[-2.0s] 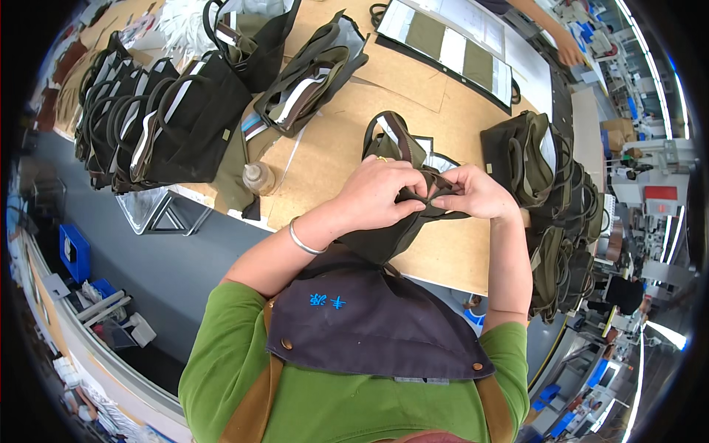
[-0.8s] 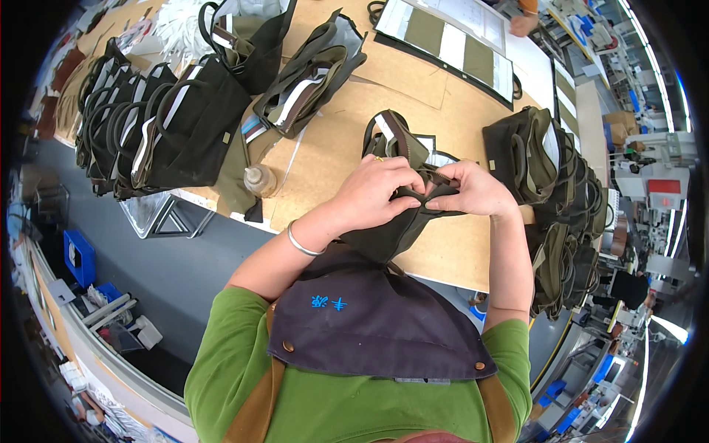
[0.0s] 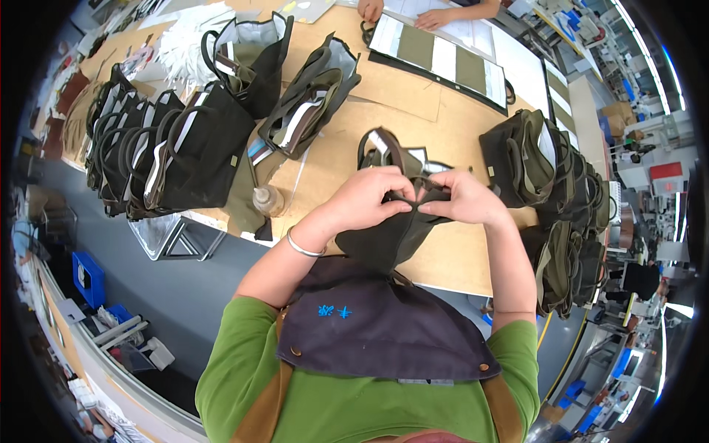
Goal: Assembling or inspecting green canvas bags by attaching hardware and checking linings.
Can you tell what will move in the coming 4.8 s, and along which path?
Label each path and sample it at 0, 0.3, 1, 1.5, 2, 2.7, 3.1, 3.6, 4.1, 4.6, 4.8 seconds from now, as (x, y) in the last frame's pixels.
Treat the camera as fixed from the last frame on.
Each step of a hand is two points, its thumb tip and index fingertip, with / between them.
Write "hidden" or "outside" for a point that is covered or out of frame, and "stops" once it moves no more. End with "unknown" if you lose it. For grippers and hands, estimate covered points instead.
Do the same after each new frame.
dark green canvas bag: (393, 210) (394, 209) (399, 207) (401, 206) (410, 213) (393, 221) (392, 223) (393, 217) (392, 209) stops
left hand: (405, 208)/(409, 198) (412, 183)/(412, 173) (416, 184)/(413, 183) (420, 186)/(416, 188) (433, 182)/(433, 169) (434, 205)/(426, 202) (433, 206)/(426, 201) (372, 182)/(388, 176) (372, 177)/(382, 173) (368, 179)/(381, 175) (364, 180)/(383, 174)
right hand: (426, 211)/(425, 197) (431, 203)/(428, 180) (428, 201)/(432, 196) (431, 198)/(435, 184) (449, 196)/(459, 168) (443, 198)/(449, 172) (439, 196)/(445, 176) (448, 200)/(438, 178) (448, 200)/(445, 169) (437, 205)/(431, 175) (436, 208)/(433, 179)

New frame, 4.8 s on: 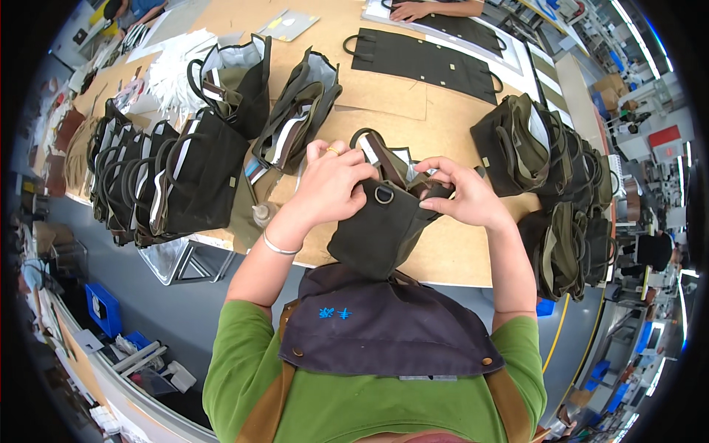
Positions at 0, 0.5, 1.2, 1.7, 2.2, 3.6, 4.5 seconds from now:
dark green canvas bag: (385, 210) (397, 183) (410, 181) (410, 202) stops
left hand: (354, 187)/(372, 179) (382, 218)/(393, 200) (383, 223)/(391, 220) (395, 211)/(395, 199) (385, 215)/(383, 195) (385, 210)/(385, 195) (388, 207)/(387, 195)
right hand: (428, 205)/(421, 177) (439, 218)/(431, 213) (412, 214)/(415, 205) (421, 216)/(416, 209) (416, 211)/(405, 207) (414, 217)/(401, 213) (397, 224)/(404, 221)

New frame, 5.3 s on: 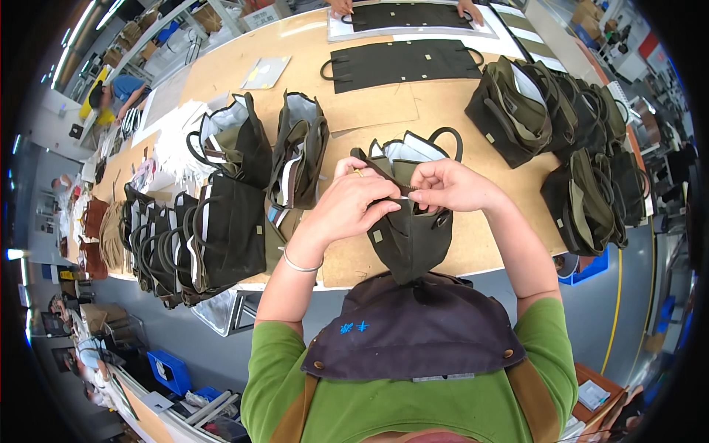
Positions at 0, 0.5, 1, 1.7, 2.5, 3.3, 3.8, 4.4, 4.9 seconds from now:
right hand: (411, 197)/(416, 197) (417, 200)/(418, 198) (417, 196)/(416, 196) (417, 198)/(419, 199) (416, 196)/(418, 202) (414, 201)/(416, 204) (414, 201)/(416, 200) (405, 223)/(415, 217) (402, 219)/(410, 217)

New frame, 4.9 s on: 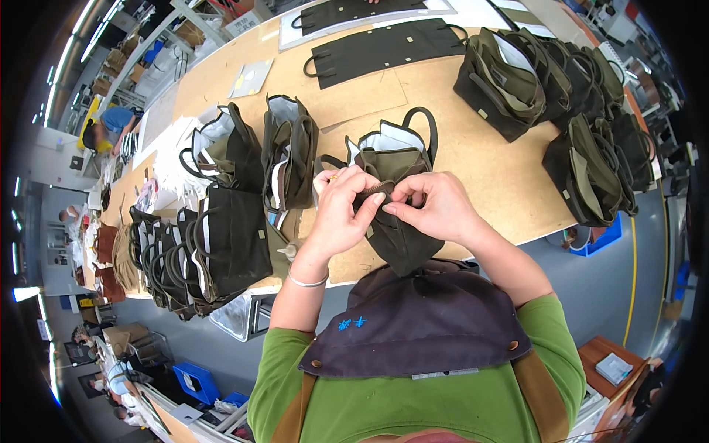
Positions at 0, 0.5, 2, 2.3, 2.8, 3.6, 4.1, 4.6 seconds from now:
dark green canvas bag: (395, 194) (398, 194) (387, 207) (394, 207) (389, 206) (381, 206) (391, 208) (392, 204)
left hand: (380, 198)/(376, 193) (384, 202)/(378, 193) (373, 215)/(374, 202) (376, 217)/(377, 205) (376, 208)/(371, 203) (369, 211)/(369, 194) (373, 200)/(367, 190) (379, 189)/(373, 182)
right hand: (392, 209)/(400, 206) (390, 209)/(401, 208) (404, 208)/(407, 199) (403, 194)/(403, 193) (413, 193)/(409, 192) (411, 201)/(405, 192) (397, 180)/(395, 179) (402, 176)/(395, 175)

